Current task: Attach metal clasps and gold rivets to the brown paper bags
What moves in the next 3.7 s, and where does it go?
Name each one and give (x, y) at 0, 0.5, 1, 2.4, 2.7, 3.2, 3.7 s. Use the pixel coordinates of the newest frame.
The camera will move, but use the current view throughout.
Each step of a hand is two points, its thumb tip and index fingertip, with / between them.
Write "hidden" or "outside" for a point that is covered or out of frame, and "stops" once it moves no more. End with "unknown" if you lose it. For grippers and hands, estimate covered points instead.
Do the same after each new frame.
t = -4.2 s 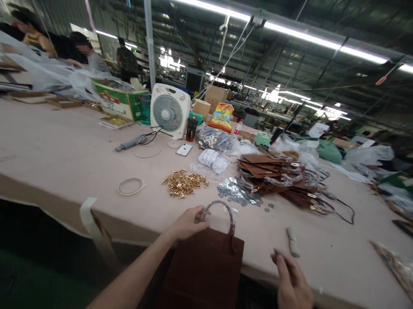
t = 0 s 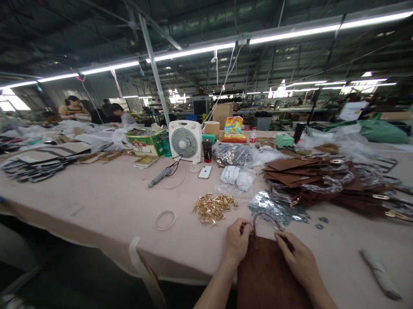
brown bag panel with handle: (270, 276) (274, 299) stops
thin white tape roll: (165, 220) (165, 220) (165, 220) (223, 239) (220, 240) (217, 242) (213, 244)
left hand: (248, 226)/(252, 227) (230, 226)/(229, 218) (169, 230)/(170, 221) (228, 256)/(232, 247) (229, 253)/(232, 245) (235, 251)/(234, 252) (233, 257)/(234, 257)
right hand: (278, 239)/(275, 236) (278, 243)/(278, 237) (280, 241)/(281, 235) (238, 251)/(235, 245) (239, 253)/(235, 250) (239, 252)/(236, 250) (236, 256)/(235, 260)

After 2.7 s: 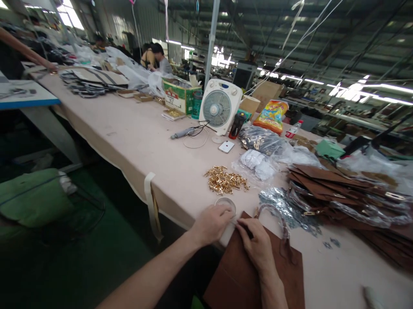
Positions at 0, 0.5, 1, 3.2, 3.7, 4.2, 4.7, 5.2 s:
thin white tape roll: (225, 208) (221, 208) (217, 208) hidden hidden hidden (183, 166) (183, 166)
left hand: (229, 222)/(235, 217) (235, 222)/(234, 223) (231, 226)/(232, 227) unknown

